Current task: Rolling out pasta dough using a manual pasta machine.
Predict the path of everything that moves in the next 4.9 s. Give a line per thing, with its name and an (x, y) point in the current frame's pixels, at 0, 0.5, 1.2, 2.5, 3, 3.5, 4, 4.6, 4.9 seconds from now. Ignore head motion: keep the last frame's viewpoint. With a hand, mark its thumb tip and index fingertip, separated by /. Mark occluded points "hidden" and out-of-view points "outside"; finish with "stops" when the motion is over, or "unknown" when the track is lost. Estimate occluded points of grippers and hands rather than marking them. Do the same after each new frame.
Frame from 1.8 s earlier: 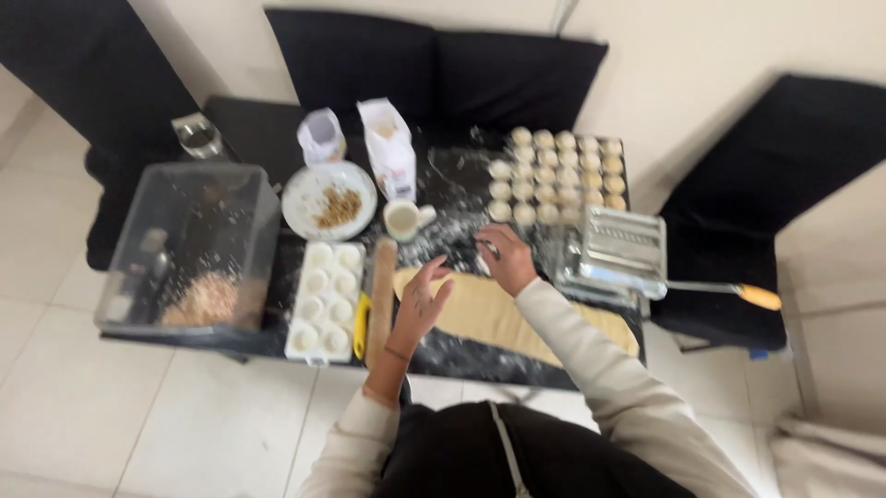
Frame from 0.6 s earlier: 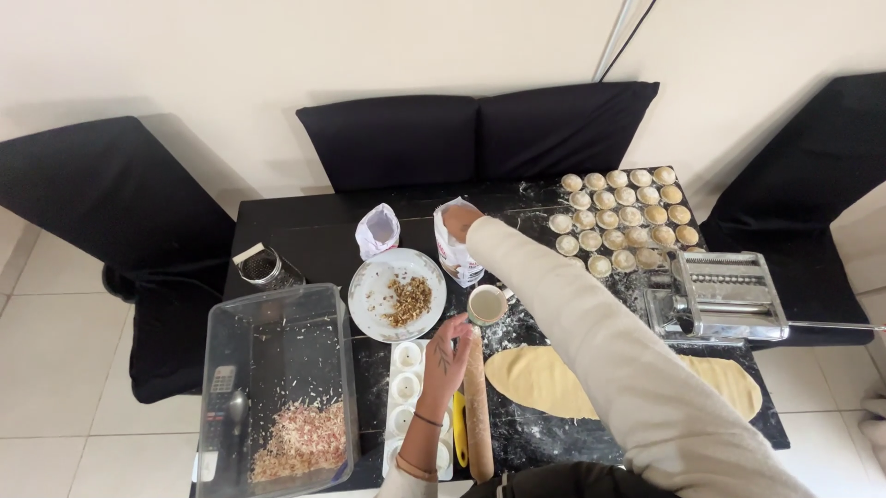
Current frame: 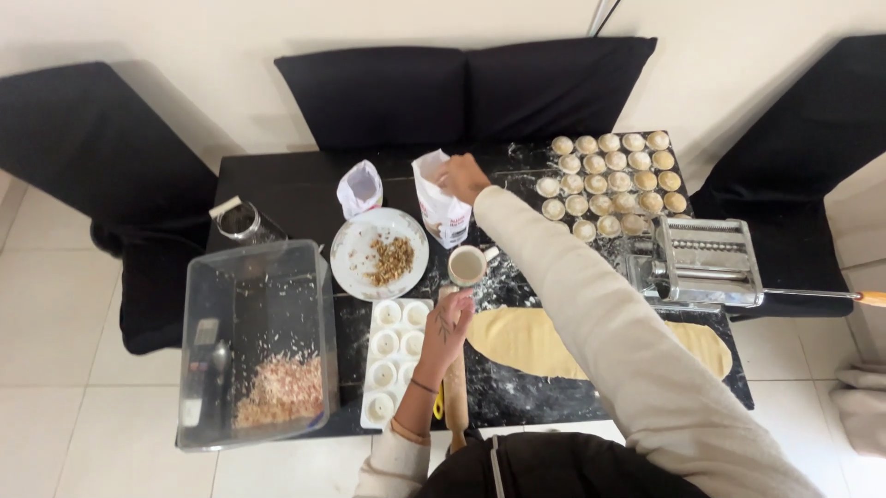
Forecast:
left hand: (472, 306)/(471, 291) (476, 336)/(472, 325) (532, 341)/(523, 325) (562, 348)/(552, 320) (576, 362)/(571, 333) (571, 363)/(566, 335) (569, 366)/(562, 335) (551, 355)/(538, 327) (549, 354)/(536, 327)
right hand: (444, 185)/(435, 179) (511, 215)/(505, 209) (642, 313)/(638, 308) (629, 346)/(623, 334) (706, 350)/(705, 343) (695, 330)/(692, 322) (713, 352)/(713, 349) (678, 347)/(681, 350) (634, 327)/(643, 324)

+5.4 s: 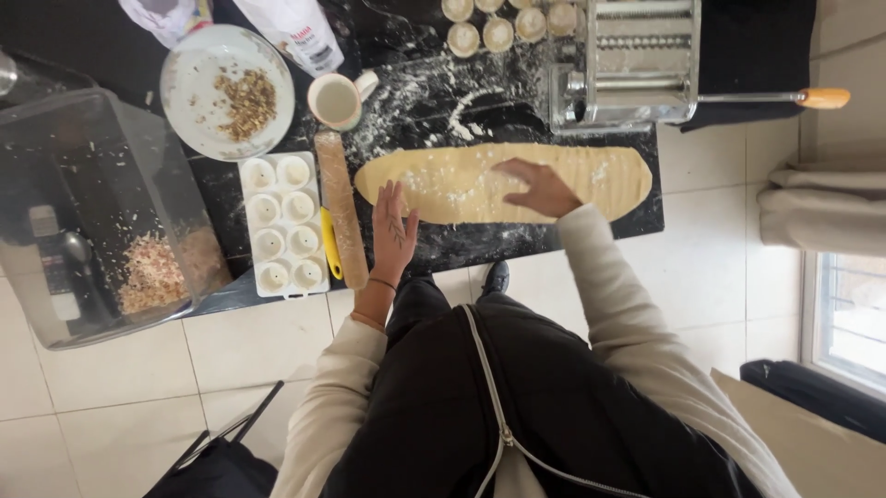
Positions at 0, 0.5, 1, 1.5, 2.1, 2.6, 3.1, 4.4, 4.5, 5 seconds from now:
left hand: (416, 210)/(400, 184) (397, 200)/(379, 178) (415, 175)/(404, 148) (392, 182)/(376, 158) (400, 196)/(386, 173) (407, 193)/(394, 169) (419, 199)/(410, 173) (451, 209)/(436, 186) (451, 209)/(437, 187) (420, 204)/(416, 194)
right hand: (503, 197)/(496, 171) (425, 211)/(407, 188) (426, 192)/(416, 167) (448, 188)/(473, 150) (437, 236)/(440, 192) (418, 203)/(424, 162) (562, 180)/(592, 150) (511, 191)/(536, 154) (498, 205)/(518, 167) (502, 196)/(504, 174)

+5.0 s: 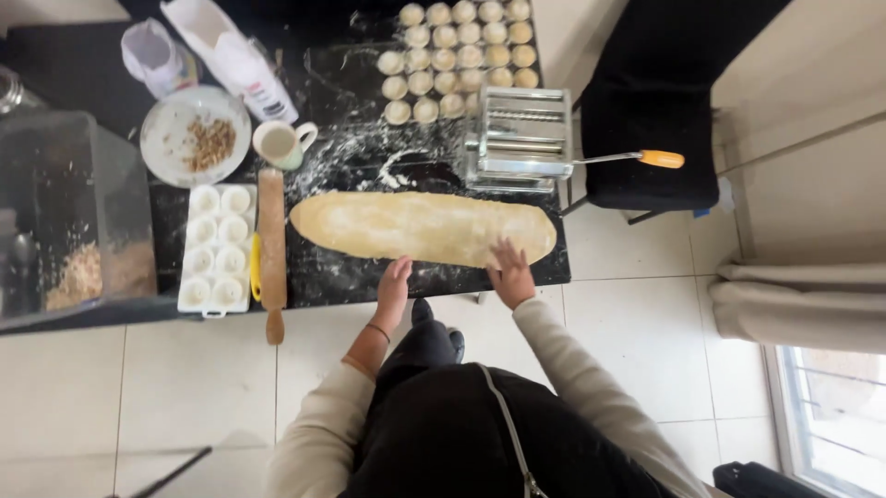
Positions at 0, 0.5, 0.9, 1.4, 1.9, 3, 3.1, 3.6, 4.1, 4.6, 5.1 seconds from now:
long pasta dough sheet: (424, 228) (424, 228) (424, 228) (424, 228) (424, 228) (424, 228) (424, 228) (424, 228) (424, 228) (424, 228) (429, 266)
left hand: (410, 264)/(409, 257) (374, 281)/(375, 275) (363, 291)/(356, 287) (397, 258)/(387, 248) (493, 183)/(487, 184) (494, 199)/(499, 186) (491, 195)/(492, 185) (490, 175)/(486, 183) (486, 175)/(482, 173) (424, 240)/(415, 230) (363, 287)/(345, 280)
right hand: (487, 268)/(491, 248) (424, 234)/(423, 214) (398, 242)/(401, 210) (415, 227)/(414, 211) (552, 207)/(554, 203) (561, 207)/(563, 199) (558, 209)/(561, 199) (550, 204)/(552, 196) (539, 203)/(541, 194) (471, 241)/(466, 230) (401, 245)/(399, 213)

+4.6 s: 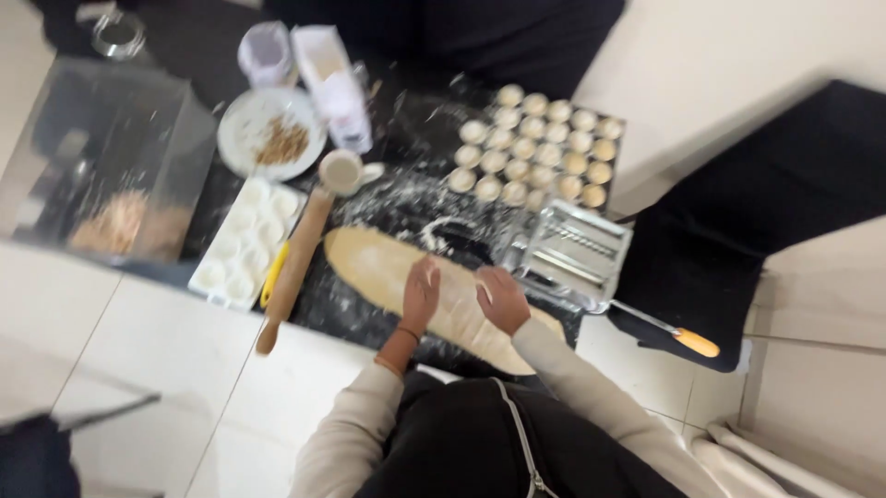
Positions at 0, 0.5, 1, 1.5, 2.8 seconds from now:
long pasta dough sheet: (451, 302) (435, 293) (437, 288) (444, 293) (527, 262)
left hand: (437, 267)/(432, 255) (367, 290)/(353, 277) (375, 291)/(365, 280) (370, 283)/(366, 277) (525, 268)/(542, 273)
right hand: (478, 284)/(478, 273) (415, 264)/(424, 234) (420, 256)/(433, 248) (418, 271)/(423, 269) (559, 223)/(542, 225)

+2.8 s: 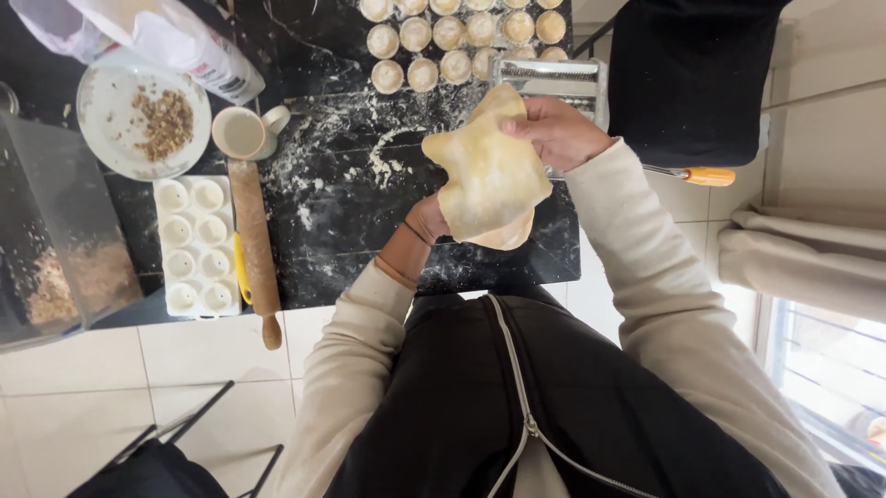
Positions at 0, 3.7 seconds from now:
long pasta dough sheet: (490, 173) (559, 72)
right hand: (509, 124)/(490, 129) (545, 149)/(559, 136)

